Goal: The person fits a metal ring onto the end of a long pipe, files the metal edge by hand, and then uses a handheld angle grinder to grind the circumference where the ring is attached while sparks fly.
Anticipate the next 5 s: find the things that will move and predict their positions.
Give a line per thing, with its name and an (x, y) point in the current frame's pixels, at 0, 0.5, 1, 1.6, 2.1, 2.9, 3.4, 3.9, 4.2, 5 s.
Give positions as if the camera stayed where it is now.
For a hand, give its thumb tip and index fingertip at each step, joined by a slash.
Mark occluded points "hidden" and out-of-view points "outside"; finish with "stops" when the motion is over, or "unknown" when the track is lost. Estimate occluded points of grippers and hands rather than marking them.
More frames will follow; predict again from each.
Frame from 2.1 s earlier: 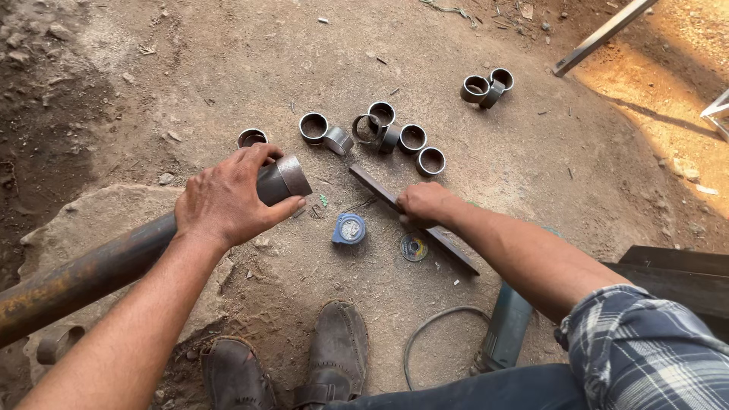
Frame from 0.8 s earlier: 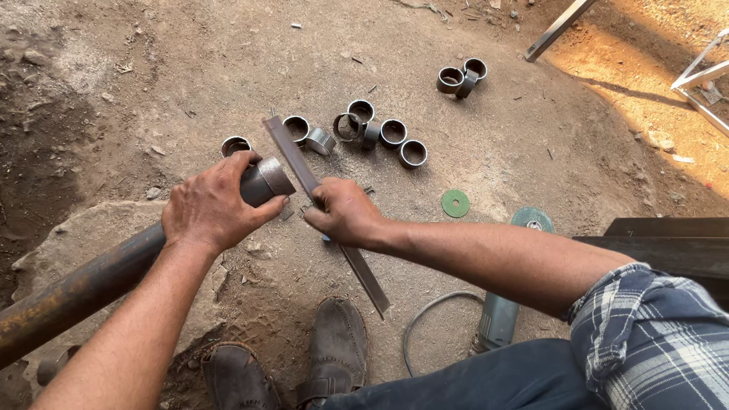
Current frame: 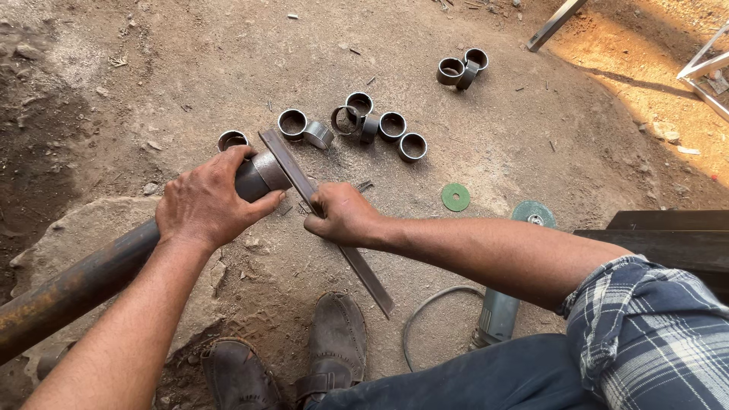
long rusty steel pipe: (123, 256) (125, 255) (124, 255) (115, 268) (109, 278) (136, 263) (141, 259) (143, 259) (150, 250) (126, 245)
metal ring sleeve: (272, 171) (271, 171) (272, 169) (273, 178) (278, 177) (279, 172) (277, 170) (277, 171) (276, 168) (280, 149)
narrow metal bar: (326, 221) (328, 224) (323, 221) (367, 224) (383, 263) (374, 271) stops
left hand: (281, 202)/(249, 158) (281, 202)/(249, 156) (281, 201)/(249, 157) (283, 207)/(249, 159) (289, 210)/(254, 166) (289, 206)/(254, 160) (288, 205)/(251, 160) (286, 205)/(250, 162) (286, 204)/(248, 161) (204, 252)/(178, 193)
right hand: (309, 220)/(324, 223) (310, 224)/(323, 226) (308, 224)/(323, 228) (347, 217)/(361, 214) (373, 247)/(383, 248) (390, 190)/(400, 187) (427, 188)/(429, 178) (442, 198)/(448, 183) (438, 210)/(438, 196) (439, 262)/(441, 248)

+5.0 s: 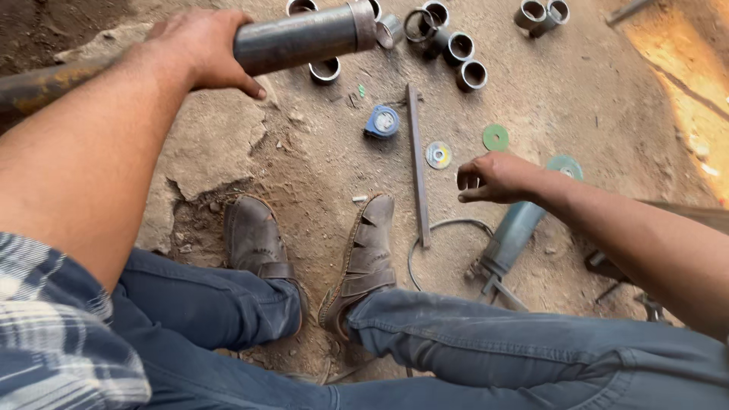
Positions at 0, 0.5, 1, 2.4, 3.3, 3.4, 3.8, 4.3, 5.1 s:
long rusty steel pipe: (188, 63) (191, 70) (177, 107) (167, 115) (168, 119) (169, 118) (172, 117) (185, 114) (183, 117)
metal ring sleeve: (363, 25) (359, 36) (363, 64) (362, 74) (363, 81) stops
small white chalk piece: (360, 198) (360, 198) hidden (354, 46) (348, 57) (348, 57) hidden hidden hidden
left hand: (259, 101)/(249, 35) (254, 106)/(242, 47) (260, 121)/(251, 77) (265, 124)/(257, 89) (267, 129)/(260, 88) (266, 129)/(260, 89) (267, 127)/(260, 85) (271, 117)/(265, 70) (262, 118)/(270, 74)
right hand: (460, 199)/(465, 190) (447, 192)/(449, 185) (356, 222)/(357, 210) (357, 36)/(353, 34) (346, 46)/(345, 45) (346, 48)/(346, 46) (348, 50)/(348, 46) (343, 51)/(344, 47) (342, 51)/(343, 46)

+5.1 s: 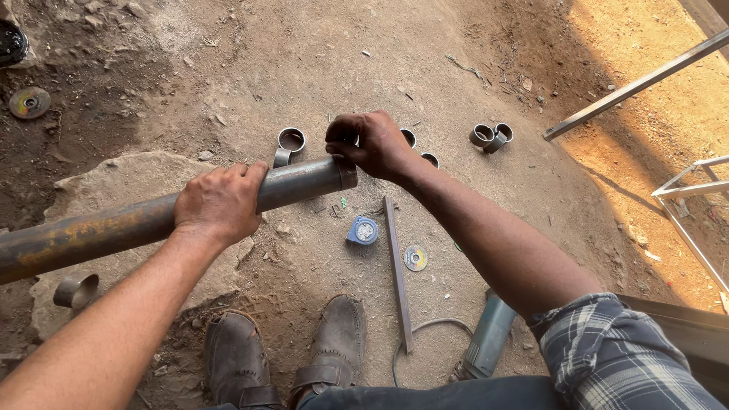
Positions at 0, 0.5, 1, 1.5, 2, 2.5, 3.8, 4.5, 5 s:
long rusty steel pipe: (170, 215) (167, 216) (166, 215) (167, 215) (167, 213) (176, 206) (191, 191) (205, 185) (217, 182)
metal ring sleeve: (346, 173) (347, 173) (346, 173) (346, 172) (347, 167) (343, 163) (339, 156) stops
left hand: (250, 210)/(259, 168) (253, 218)/(264, 177) (247, 196)/(263, 165) (254, 212)/(269, 171) (260, 199)/(266, 161) (346, 195)/(321, 130) (337, 191)/(320, 135) (343, 187)/(324, 135) (344, 186)/(324, 132)
right hand: (328, 148)/(329, 143) (329, 149)/(330, 143) (329, 147)/(328, 144) (331, 148)/(332, 145) (338, 135)/(338, 134) (373, 126)/(377, 123) (383, 133)/(387, 127) (381, 136)/(386, 130) (381, 143)/(383, 136)

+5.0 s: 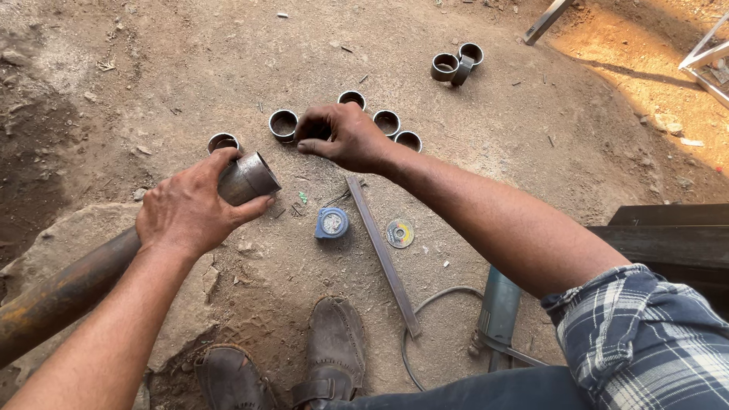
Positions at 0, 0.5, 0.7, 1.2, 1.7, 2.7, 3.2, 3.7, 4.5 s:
long rusty steel pipe: (125, 257) (126, 253) (125, 255) (108, 267) (106, 277) (111, 260) stops
right hand: (300, 149)/(302, 139) (302, 155)/(303, 145) (301, 158)/(301, 146) (305, 160)/(304, 150) (300, 155)/(300, 145) (309, 156)/(308, 145) (310, 156)/(310, 146) (306, 164)/(281, 107) (308, 179)/(273, 144)

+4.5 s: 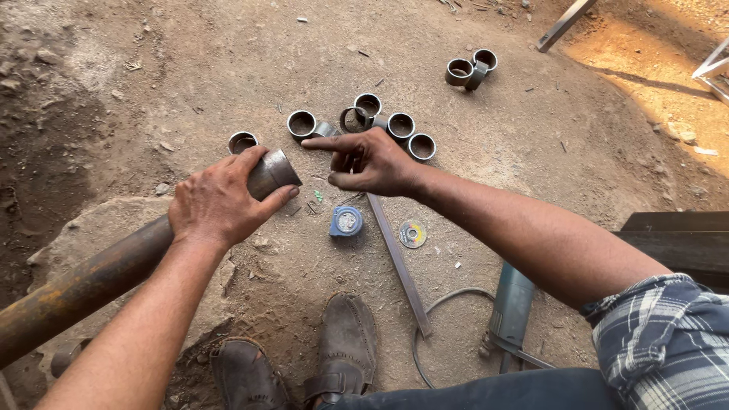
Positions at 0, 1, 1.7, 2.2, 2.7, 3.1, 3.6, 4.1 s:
long rusty steel pipe: (137, 254) (134, 258) (134, 261) (129, 278) (129, 277) (130, 275) (128, 276) (125, 278)
metal ring sleeve: (282, 170) (281, 173) (298, 171) (300, 175) stops
left hand: (292, 197)/(259, 154) (293, 206)/(257, 161) (269, 218)/(239, 168) (233, 202)/(233, 179) (231, 199)/(236, 176) (232, 204)/(235, 176) (224, 225)/(235, 201) (237, 235)/(243, 194)
right hand: (332, 178)/(299, 142) (328, 177)/(327, 165) (289, 149)/(287, 142) (267, 154)/(270, 148) (270, 159)/(271, 155) stops

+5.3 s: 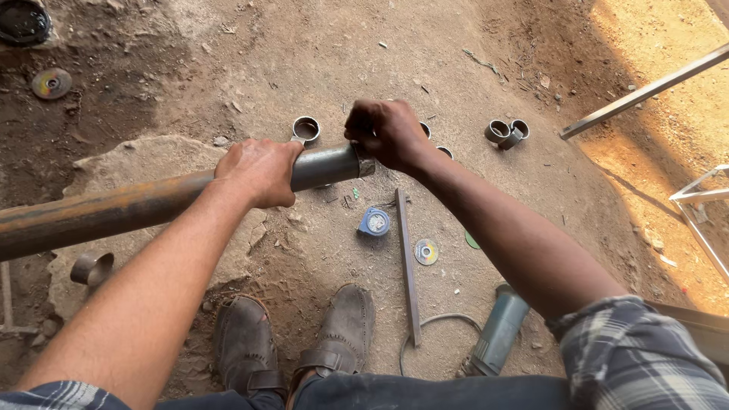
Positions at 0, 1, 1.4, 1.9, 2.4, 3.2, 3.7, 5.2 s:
metal ring sleeve: (366, 162) (365, 162) (365, 162) (365, 162) (363, 162) (365, 161) (359, 156) (456, 158)
left hand: (279, 196)/(293, 165) (269, 177)/(283, 158) (280, 203)/(293, 169) (285, 204)/(291, 164) (267, 188)/(282, 169) (286, 207)/(295, 160) (284, 201)/(292, 163) (288, 198)/(290, 156)
right hand: (350, 132)/(350, 130) (353, 140)/(352, 137) (353, 138)/(352, 135) (355, 143)/(353, 140) (359, 145)/(359, 141) (354, 138)/(354, 132) (375, 130)/(376, 122) (451, 176)/(442, 130)

